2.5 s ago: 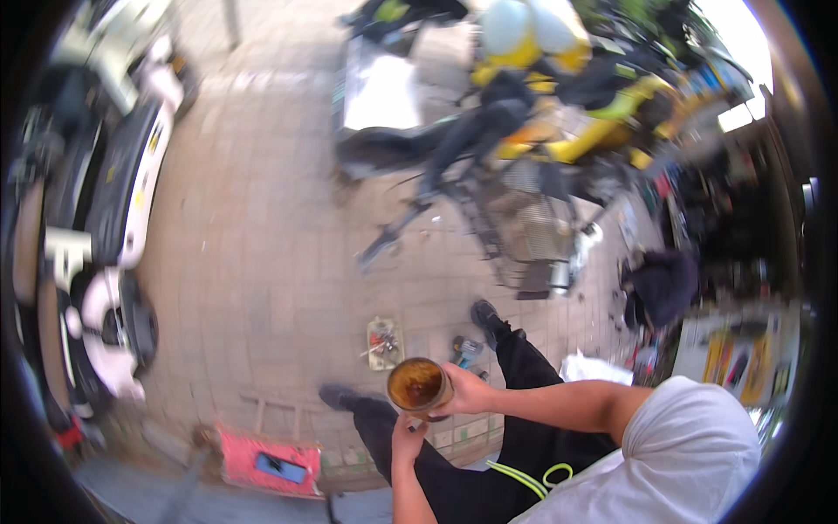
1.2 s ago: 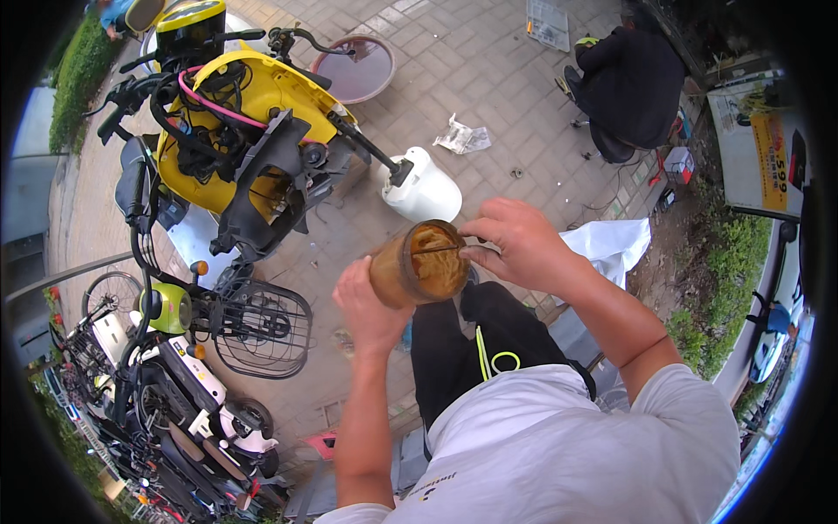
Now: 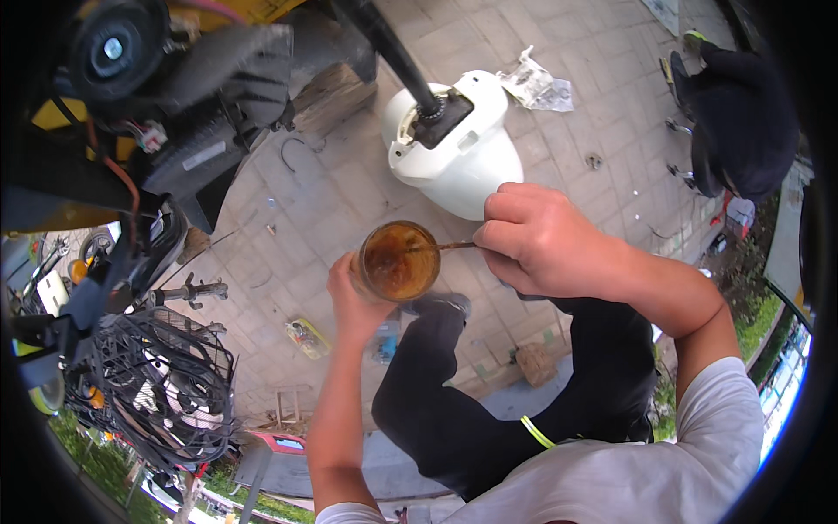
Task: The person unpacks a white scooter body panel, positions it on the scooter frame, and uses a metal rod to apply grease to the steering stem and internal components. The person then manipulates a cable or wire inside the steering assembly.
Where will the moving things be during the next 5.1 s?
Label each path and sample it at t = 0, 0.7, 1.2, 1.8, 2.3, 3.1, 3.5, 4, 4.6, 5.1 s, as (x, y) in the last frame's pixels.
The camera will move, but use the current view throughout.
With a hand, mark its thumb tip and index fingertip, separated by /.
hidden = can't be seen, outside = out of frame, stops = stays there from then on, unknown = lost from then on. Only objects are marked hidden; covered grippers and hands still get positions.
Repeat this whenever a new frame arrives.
open jar of amber grease: (397, 262) (359, 218) (356, 217) (356, 215) (351, 219) (350, 215) (322, 212) (338, 239) (350, 237) (350, 237)
thin greasy metal rod: (448, 246) (393, 220) (391, 223) (387, 222) (387, 243) (377, 232) (379, 226) (310, 177) (384, 99) (304, 153)
left hand: (401, 290)/(356, 249) (363, 253)/(326, 233) (357, 251)/(317, 234) (358, 249)/(318, 232) (355, 246)/(314, 233) (357, 246)/(315, 233) (354, 241)/(312, 223) (362, 250)/(342, 239) (168, 203)/(209, 146) (131, 235)/(159, 194)
right hand: (493, 250)/(509, 243) (428, 211)/(432, 208) (426, 213)/(432, 210) (422, 207)/(431, 209) (425, 237)/(425, 239) (417, 231)/(422, 230) (426, 215)/(425, 219) (412, 149)/(419, 159) (423, 162)/(416, 181) (364, 185)/(355, 198)

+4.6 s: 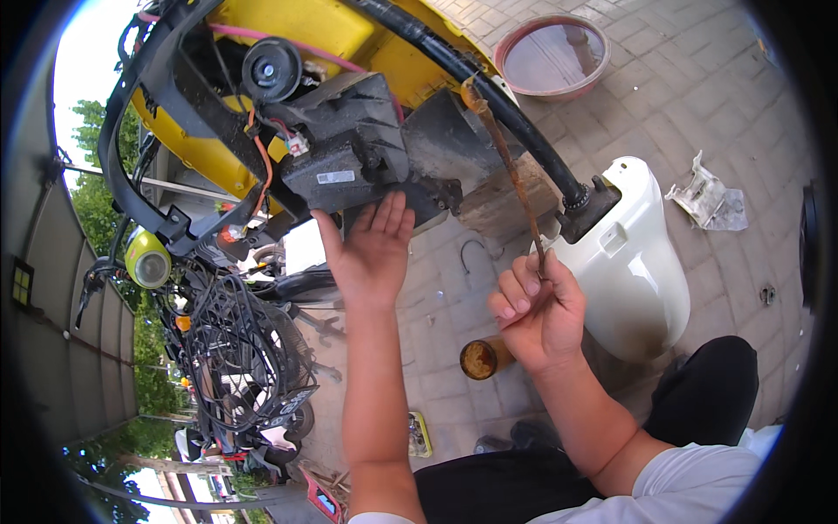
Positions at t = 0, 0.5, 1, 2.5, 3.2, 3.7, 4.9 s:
thin greasy metal rod: (511, 173) (445, 224) (383, 201) (329, 206) (352, 202) stops
left hand: (315, 216)/(376, 202) (276, 221)/(319, 216) (221, 208)/(255, 211) stops
right hand: (553, 251)/(539, 268) (499, 273)/(487, 284) (428, 234)/(413, 250) (344, 262)/(338, 273) (379, 253)/(373, 264) (378, 249)/(373, 262) (383, 246)/(377, 256)

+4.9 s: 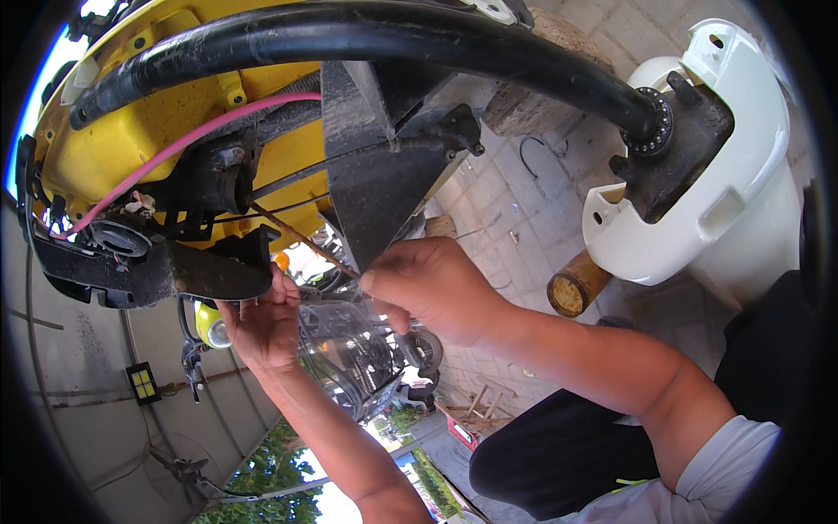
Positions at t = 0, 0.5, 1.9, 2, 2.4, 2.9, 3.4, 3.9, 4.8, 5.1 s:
thin greasy metal rod: (306, 242) (307, 242) (314, 232) (314, 231) (317, 225) (320, 219) (323, 209) (322, 219) (322, 213) (317, 193)
right hand: (363, 284)/(366, 292) (368, 283)/(372, 286) (383, 264)/(385, 256) (382, 264)/(384, 256) (386, 248)/(387, 246) (386, 233)/(387, 233) (394, 229)/(388, 244) (391, 233)/(397, 246) (378, 227)/(382, 246) (366, 189)/(371, 214)

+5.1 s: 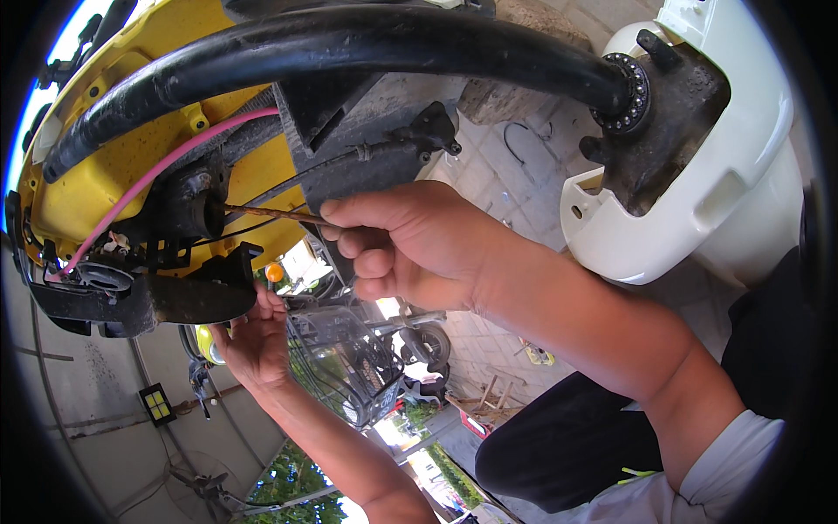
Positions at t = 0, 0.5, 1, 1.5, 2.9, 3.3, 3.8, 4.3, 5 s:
thin greasy metal rod: (278, 214) (231, 215) (255, 225) (274, 232) (279, 235) stops
right hand: (325, 204)/(334, 227) (238, 188)/(245, 219) (228, 229)/(251, 273) (334, 259)/(346, 285) (339, 277)/(344, 279) (342, 280)/(345, 284) (338, 277)/(343, 280) (336, 280)/(343, 281) (339, 286)/(351, 282)

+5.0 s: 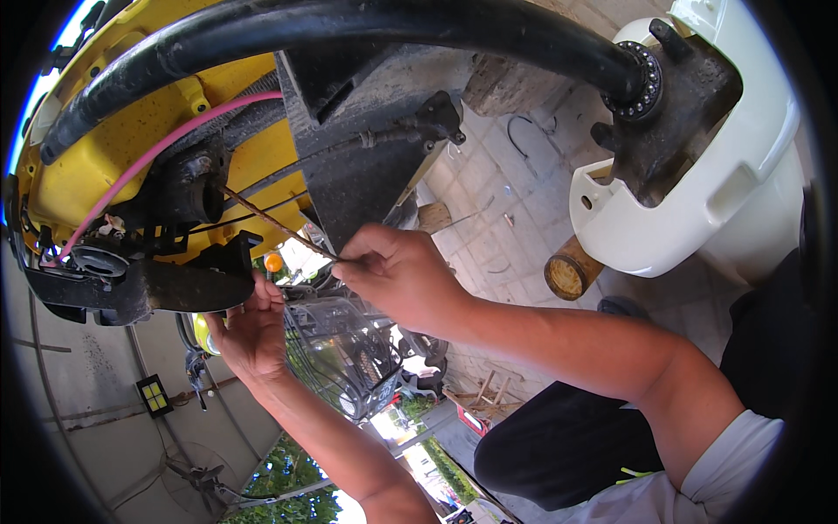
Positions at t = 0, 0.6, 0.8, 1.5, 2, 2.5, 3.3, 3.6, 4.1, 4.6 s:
thin greasy metal rod: (278, 224) (280, 226) (286, 217) (279, 201) (289, 216) (289, 211) (291, 208) (287, 187) (275, 188) (277, 198)
right hand: (339, 274)/(351, 271) (344, 266)/(356, 262) (350, 251)/(363, 247) (343, 217)/(353, 213) (360, 236)/(368, 232) (361, 234)/(367, 231) (369, 227)/(374, 218) (362, 201)/(367, 194) (352, 210)/(347, 192) (363, 226)/(357, 208)

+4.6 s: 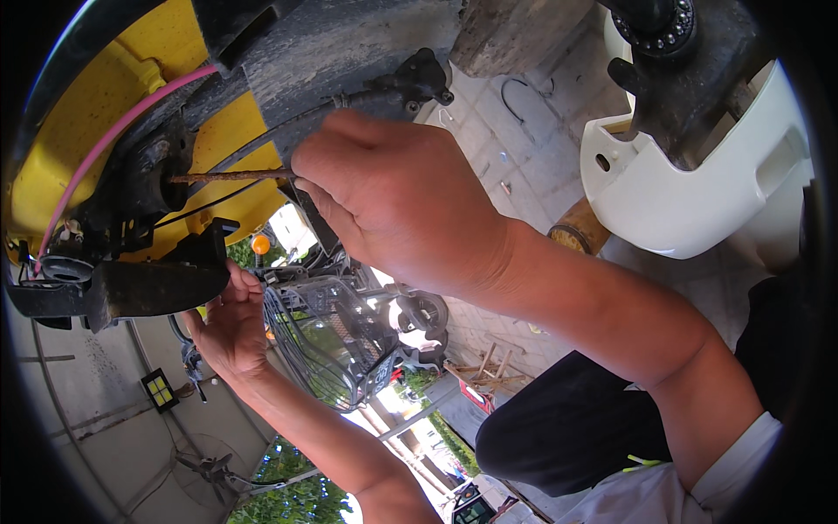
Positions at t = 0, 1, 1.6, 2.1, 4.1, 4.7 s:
thin greasy metal rod: (233, 176) (227, 179) (207, 175) (234, 171) hidden (115, 373)
left hand: (177, 295)/(204, 266) (176, 295)/(205, 265) (179, 291)/(205, 261) (180, 292)/(207, 262) (181, 307)/(185, 260) (231, 281)/(217, 249)
right hand: (334, 199)/(325, 179) (306, 178)/(334, 193) (266, 187)/(277, 173) (302, 176)/(326, 172) (574, 226)/(575, 220) unknown

